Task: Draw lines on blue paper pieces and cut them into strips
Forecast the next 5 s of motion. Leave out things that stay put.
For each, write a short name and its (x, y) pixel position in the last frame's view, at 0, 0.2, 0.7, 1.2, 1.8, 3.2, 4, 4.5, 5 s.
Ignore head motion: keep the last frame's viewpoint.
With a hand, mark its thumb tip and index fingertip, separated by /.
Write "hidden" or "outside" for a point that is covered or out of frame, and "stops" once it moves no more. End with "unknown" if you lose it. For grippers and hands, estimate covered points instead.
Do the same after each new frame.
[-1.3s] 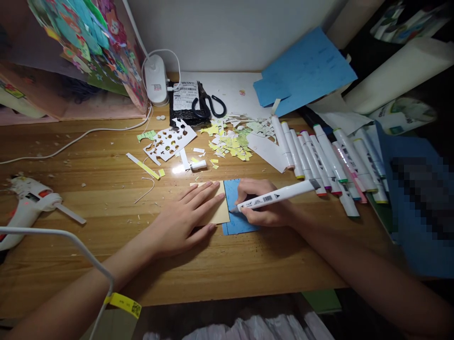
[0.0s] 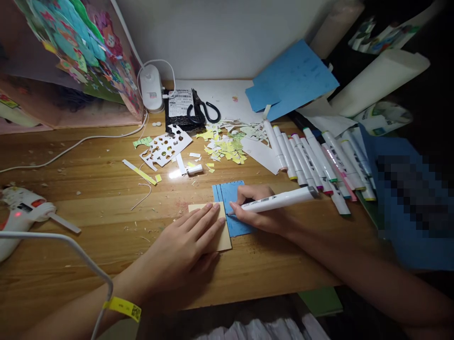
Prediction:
white marker with gray end: (274, 201) (273, 202) (273, 204) (275, 215) (274, 218) (276, 192) (272, 184) stops
beige square card: (209, 228) (210, 227) (210, 227) (210, 226) (210, 227) (211, 202) stops
left hand: (215, 249)/(227, 220) (215, 248)/(227, 220) (215, 247)/(228, 220) (214, 247)/(227, 221) (215, 248)/(228, 220) (206, 215)/(224, 196) (220, 224)/(225, 194) unknown
right hand: (230, 205)/(244, 211) (229, 206)/(244, 211) (230, 208)/(244, 213) (232, 220)/(246, 226) (233, 227)/(247, 233) (234, 184)/(241, 178) (238, 187)/(232, 183) stops

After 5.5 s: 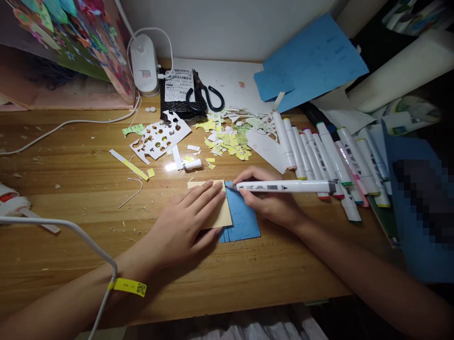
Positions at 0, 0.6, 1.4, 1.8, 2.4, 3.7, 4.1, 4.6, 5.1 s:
white marker with gray end: (282, 186) (282, 187) (283, 193) (281, 199) (285, 180) (294, 217) (294, 224) (295, 232) (299, 220)
beige square card: (209, 204) (209, 204) (210, 204) (210, 204) (210, 219) (214, 238) stops
right hand: (240, 190)/(235, 187) (241, 193)/(236, 191) (245, 209)/(239, 212) (246, 218)/(242, 223) (243, 198)/(241, 196) (238, 216)/(254, 222) (239, 218)/(256, 227) (241, 232)/(258, 240) (243, 224)/(259, 230)

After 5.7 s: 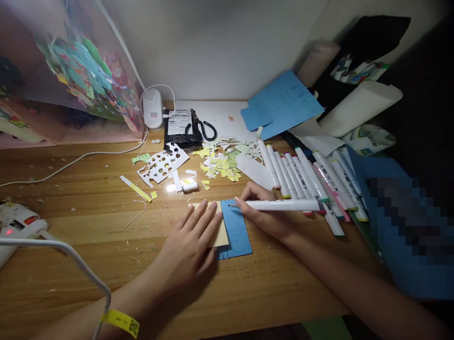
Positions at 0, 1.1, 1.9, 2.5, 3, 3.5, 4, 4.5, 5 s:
white marker with gray end: (277, 205) (266, 206) (267, 206) (269, 205) (269, 205) (269, 210) (271, 216) (278, 206) (275, 208)
beige square card: (209, 225) hidden (209, 224) (210, 224) (209, 223) (210, 224) (209, 224) (210, 223) (213, 252)
right hand: (235, 200)/(246, 206) (228, 202)/(235, 203) (227, 201)/(236, 204) (228, 202)/(240, 206) (228, 209)/(243, 215) (231, 220)/(246, 224) (232, 228)/(248, 231) (236, 220)/(251, 226) (235, 216)/(247, 222)

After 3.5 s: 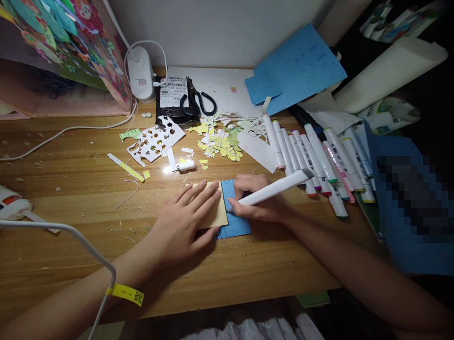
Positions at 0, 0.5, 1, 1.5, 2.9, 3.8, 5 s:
white marker with gray end: (271, 191) (273, 196) (283, 185) (278, 188) (277, 207) (278, 218) (281, 183)
beige square card: (206, 205) (206, 205) (206, 204) (210, 232) (210, 238) (210, 238) (208, 201)
left hand: (217, 226)/(222, 192) (218, 227)/(222, 192) (216, 227)/(221, 193) (225, 261)/(227, 218) (227, 265)/(229, 223) (226, 263)/(228, 225) (219, 224)/(225, 193)
right hand: (229, 201)/(245, 205) (231, 209)/(247, 212) (234, 201)/(251, 207) (234, 197)/(246, 202) (232, 212)/(246, 218) (233, 224)/(248, 230) (235, 176)/(242, 180)

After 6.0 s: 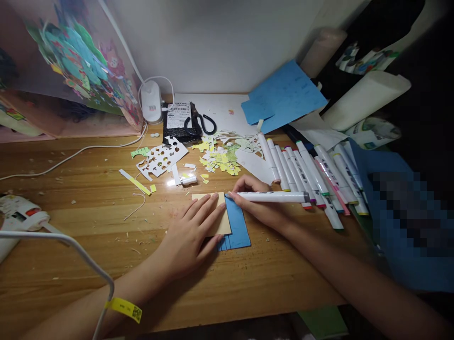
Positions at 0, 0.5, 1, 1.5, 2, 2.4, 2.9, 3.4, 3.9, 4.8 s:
white marker with gray end: (270, 196) (270, 195) (269, 195) (270, 195) (269, 197) (267, 202) (272, 195) (271, 199) (271, 198) (269, 208)
beige square card: (211, 214) (211, 214) (211, 214) (211, 214) (212, 214) (211, 214) (216, 240) stops
left hand: (221, 234)/(226, 205) (222, 234)/(227, 205) (221, 234)/(227, 205) (222, 233)/(227, 205) (222, 234)/(227, 205) (222, 234)/(226, 205) (228, 263)/(232, 230) stops
right hand: (231, 193)/(236, 195) (230, 196)/(239, 199) (230, 199)/(241, 203) (231, 199)/(241, 204) (229, 208)/(244, 212) (232, 216)/(246, 219) (234, 206)/(247, 210) (233, 208)/(246, 211) (232, 207)/(245, 210) (233, 223)/(248, 226)

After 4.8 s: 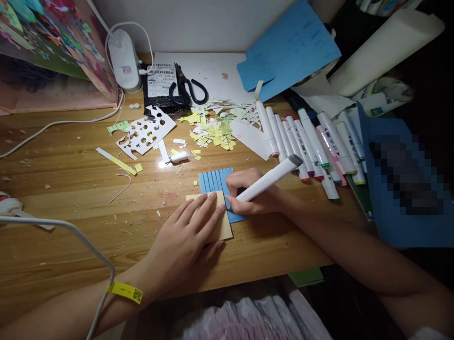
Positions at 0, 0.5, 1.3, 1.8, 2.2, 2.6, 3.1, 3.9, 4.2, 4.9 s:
white marker with gray end: (265, 181) (264, 189) (275, 157) (271, 161) (271, 161) (271, 161) (272, 160) (266, 169) (264, 172) (273, 164)
beige square card: (209, 217) (208, 217) (209, 191) stops
left hand: (222, 238)/(225, 206) (222, 238)/(223, 208) (218, 212)/(223, 182) (218, 212)/(224, 180) (219, 211)/(224, 176) (218, 210)/(224, 178) stops
right hand: (226, 200)/(243, 201) (229, 211)/(244, 211) (231, 161)/(243, 167) (228, 164)/(238, 167) (228, 163)/(238, 169) (228, 164)/(239, 169) (228, 168)/(240, 172) (230, 191)/(244, 192) (230, 196)/(244, 196) (228, 178)/(242, 182)

